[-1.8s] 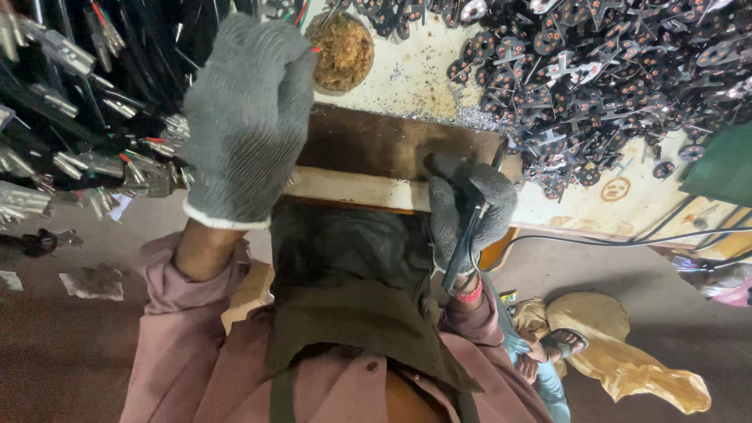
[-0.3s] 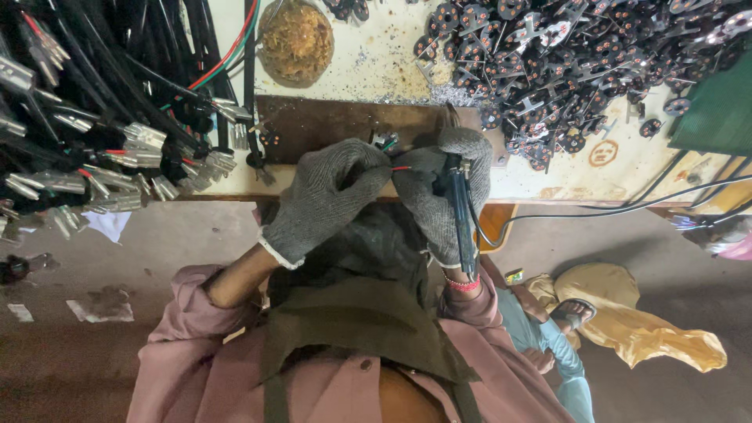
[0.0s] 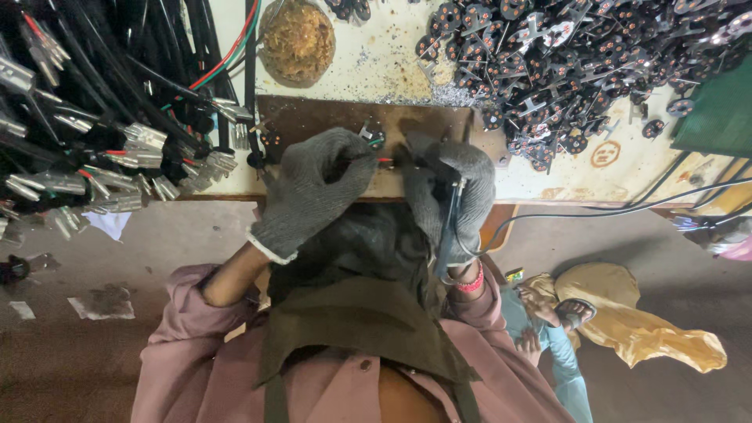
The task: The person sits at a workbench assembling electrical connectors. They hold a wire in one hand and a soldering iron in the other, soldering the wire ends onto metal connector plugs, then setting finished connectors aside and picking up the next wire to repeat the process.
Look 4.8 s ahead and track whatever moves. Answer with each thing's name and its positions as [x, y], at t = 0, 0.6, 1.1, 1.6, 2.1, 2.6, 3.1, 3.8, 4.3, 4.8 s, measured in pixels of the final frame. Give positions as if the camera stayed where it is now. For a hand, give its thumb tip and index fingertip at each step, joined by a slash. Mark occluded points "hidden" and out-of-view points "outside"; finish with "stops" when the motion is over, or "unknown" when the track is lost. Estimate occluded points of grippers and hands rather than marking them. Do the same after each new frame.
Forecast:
soldering iron with blue handle: [455, 206] [429, 196] [431, 186] [454, 202] [424, 226] [430, 223] [432, 217] [432, 220] [431, 218] [493, 229]
black cable with colored wires and connector: [378, 153] [390, 154] [389, 143] [387, 144] [388, 144] [388, 146] [389, 142] [390, 142] [388, 141] [383, 144]
left hand: [369, 161]/[362, 153] [363, 159]/[380, 139] [381, 148]/[373, 137] [378, 147]/[370, 137] [375, 156]/[374, 141] [383, 152]/[378, 140] [386, 148]/[376, 135] [381, 160]/[379, 139] [379, 151]/[374, 140] [373, 154]/[364, 144]
right hand: [417, 169]/[442, 152] [398, 156]/[416, 132] [390, 159]/[419, 132] [417, 181]/[421, 171] [398, 203]/[406, 191] [404, 195]/[412, 186] [411, 195]/[419, 186] [406, 197]/[415, 191] [409, 190]/[414, 183] [467, 211]/[467, 205]

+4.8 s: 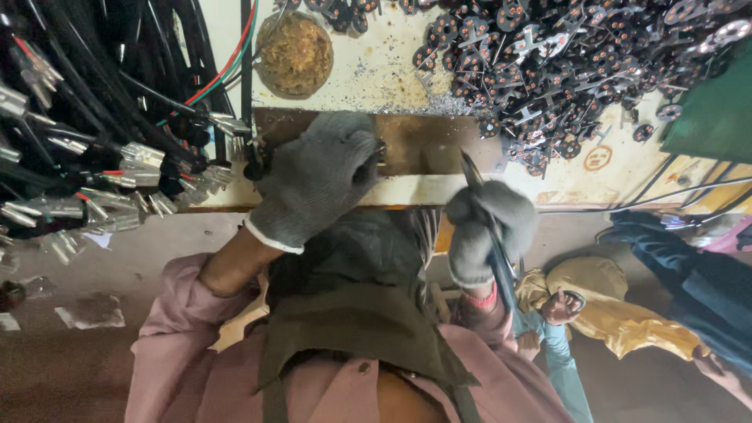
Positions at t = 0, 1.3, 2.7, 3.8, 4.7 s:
soldering iron with blue handle: [491, 235] [473, 201] [438, 206] [470, 195] [460, 197]
black cable with colored wires and connector: [380, 152] [362, 148] [379, 152] [422, 150] hidden
left hand: [370, 161]/[361, 152] [349, 147]/[340, 151] [369, 155]/[363, 147] [386, 179]/[386, 132] [191, 60]/[185, 63]
right hand: [465, 218]/[465, 212] [449, 147]/[457, 139] [418, 179]/[422, 169] [455, 156]/[465, 149] [443, 160]/[454, 152]

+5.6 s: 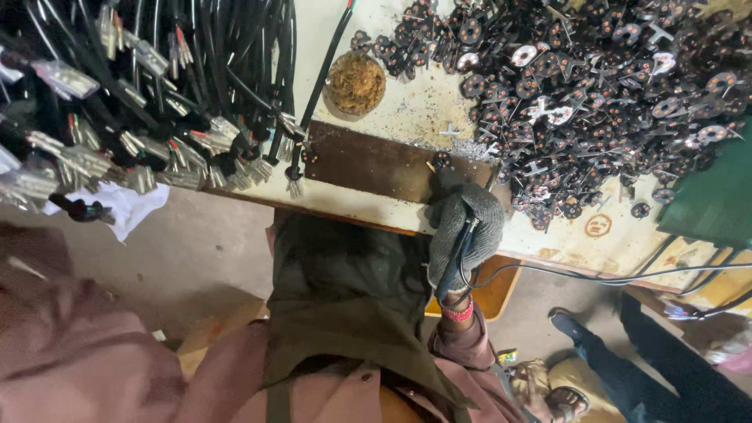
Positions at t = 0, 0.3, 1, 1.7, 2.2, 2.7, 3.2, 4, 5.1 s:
soldering iron with blue handle: [466, 235] [465, 236] [480, 251] [492, 269] [455, 239] [463, 251] [460, 257] [460, 251] [463, 221]
black cable with colored wires: [320, 85] [321, 81] [217, 119] [399, 210] [405, 214] [405, 213] [404, 218] [401, 224] [350, 158]
round black connector plug with metal tab: [441, 161] [441, 161] [441, 161] [441, 161] [441, 161] [441, 161] [441, 161] [441, 161] [432, 175]
left hand: [337, 236]/[333, 207] [315, 118]/[303, 86] [205, 111]/[234, 117] [388, 217]/[387, 212] [386, 219]/[388, 208] [389, 217]/[391, 199] [393, 226]/[393, 208] [394, 226]/[396, 219] [346, 163]/[338, 160]
right hand: [453, 204]/[453, 203] [454, 203]/[458, 197] [468, 232]/[485, 212] [468, 236]/[482, 232] [407, 224]/[447, 202] [412, 222]/[454, 205] [409, 223]/[442, 211] [415, 224]/[456, 211] [429, 188]/[453, 180]

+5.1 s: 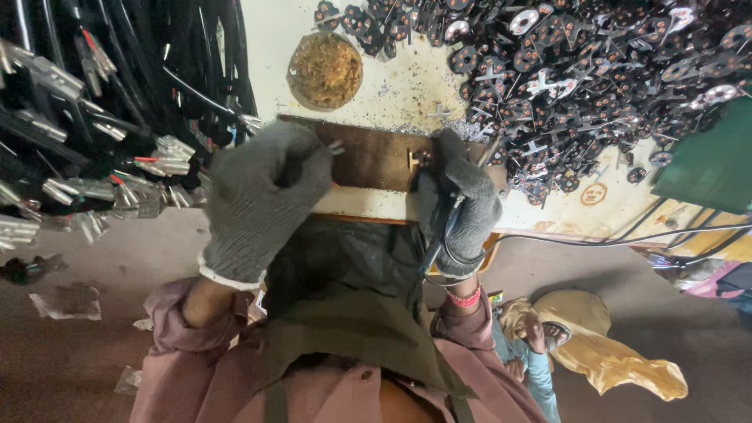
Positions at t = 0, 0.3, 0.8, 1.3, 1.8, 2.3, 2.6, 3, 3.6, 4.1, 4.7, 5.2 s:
soldering iron with blue handle: [457, 206] [437, 214] [435, 233] [431, 235] [438, 234] [428, 235] [435, 228] [433, 229] [495, 237] [446, 223] [439, 197] [422, 228]
black cable with colored wires: [329, 150] [255, 213] [257, 210] [260, 208] [260, 206] [260, 207] [261, 205] [261, 205] [254, 203] [256, 201] [256, 201] [385, 188]
round black connector plug with metal tab: [421, 159] [392, 158] [394, 156] [393, 156] [397, 160] [393, 157] [396, 158] [395, 158] [390, 162] [392, 173] [391, 170] [390, 167]
left hand: [325, 156]/[316, 153] [377, 173]/[373, 161] [383, 174]/[383, 161] [387, 185]/[385, 168] [388, 179]/[385, 162] [386, 185]/[383, 170] [389, 173]/[383, 168] [388, 176]/[382, 168] [381, 176]/[382, 166] [384, 187]/[377, 182] [399, 189]/[382, 170] [373, 174]/[368, 167]
right hand: [418, 171]/[445, 164] [399, 193]/[421, 184] [417, 222]/[426, 203] [402, 215]/[416, 199] [412, 220]/[421, 201] [415, 216]/[426, 196] [413, 216]/[423, 195] [407, 212]/[416, 197] [474, 243]/[480, 220] [438, 225]/[447, 213] [415, 169]/[433, 148] [382, 200]/[399, 181]

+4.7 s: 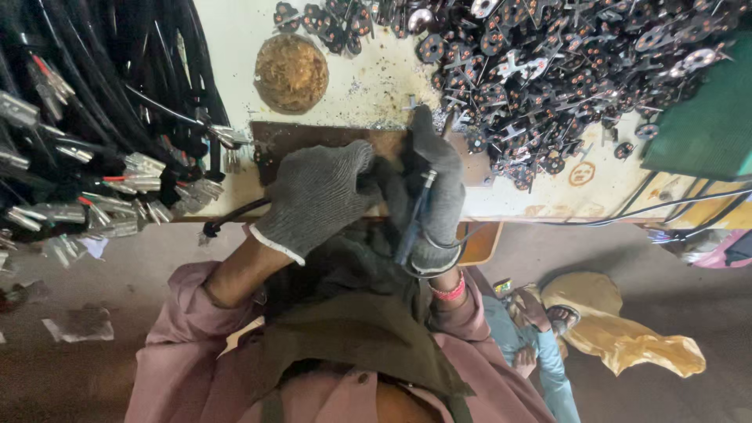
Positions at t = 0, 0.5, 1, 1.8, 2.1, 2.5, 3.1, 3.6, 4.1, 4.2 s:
soldering iron with blue handle: [427, 190] [413, 222] [444, 215] [449, 207] [445, 204] [443, 207] [435, 234] [443, 215] [454, 226] [461, 214]
black cable with colored wires: [243, 210] [371, 186] [376, 184] [375, 183] [372, 178] [380, 181] [377, 198] [381, 190] [349, 164] [269, 107]
round black connector plug with metal tab: [376, 167] [374, 164] [363, 143] [372, 150] [367, 145] [372, 149] [383, 190] [374, 161] [336, 137] [234, 72]
left hand: [386, 185]/[367, 168] [358, 173]/[352, 166] [363, 195]/[366, 176] [366, 188]/[361, 176] [368, 184]/[362, 174] [371, 186]/[366, 181] [373, 208]/[365, 208] [372, 197]/[367, 191] [345, 169]/[333, 166] [276, 132]/[273, 134]
right hand: [400, 164]/[415, 141] [371, 198]/[386, 177] [413, 189]/[433, 166] [392, 188]/[415, 160] [401, 189]/[430, 159] [390, 190]/[430, 162] [395, 218]/[396, 204] [400, 191]/[433, 168] [409, 199]/[450, 190] [420, 189]/[460, 182]

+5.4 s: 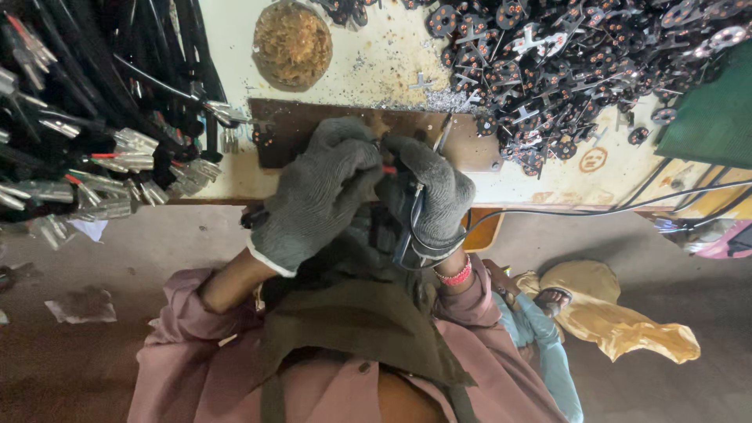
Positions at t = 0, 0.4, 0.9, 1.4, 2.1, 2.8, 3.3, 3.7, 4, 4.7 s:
soldering iron with blue handle: [417, 197] [422, 194] [430, 190] [424, 222] [428, 218] [420, 224] [426, 218] [429, 222] [437, 220] [470, 182]
black cable with colored wires: [382, 168] [243, 201] [240, 199] [240, 199] [243, 199] [243, 200] [244, 199] [245, 199] [245, 199] [220, 202]
round black connector plug with metal tab: hidden [384, 149] [384, 145] [380, 149] [380, 150] [383, 153] [382, 148] [383, 150] [382, 149] [352, 144]
left hand: [373, 176]/[367, 166] [371, 153]/[363, 150] [373, 157]/[366, 148] [372, 162]/[359, 156] [376, 167]/[368, 151] [382, 175]/[369, 160] [376, 161]/[367, 154] [374, 173]/[367, 157] [374, 165]/[367, 158] [336, 146]/[327, 156]
right hand: [391, 169]/[408, 148] [380, 167]/[398, 145] [395, 171]/[407, 153] [398, 208]/[407, 198] [397, 201]/[408, 195] [395, 203]/[408, 195] [396, 202]/[411, 192] [397, 203]/[413, 190] [412, 197]/[418, 191] [451, 121]/[465, 117]

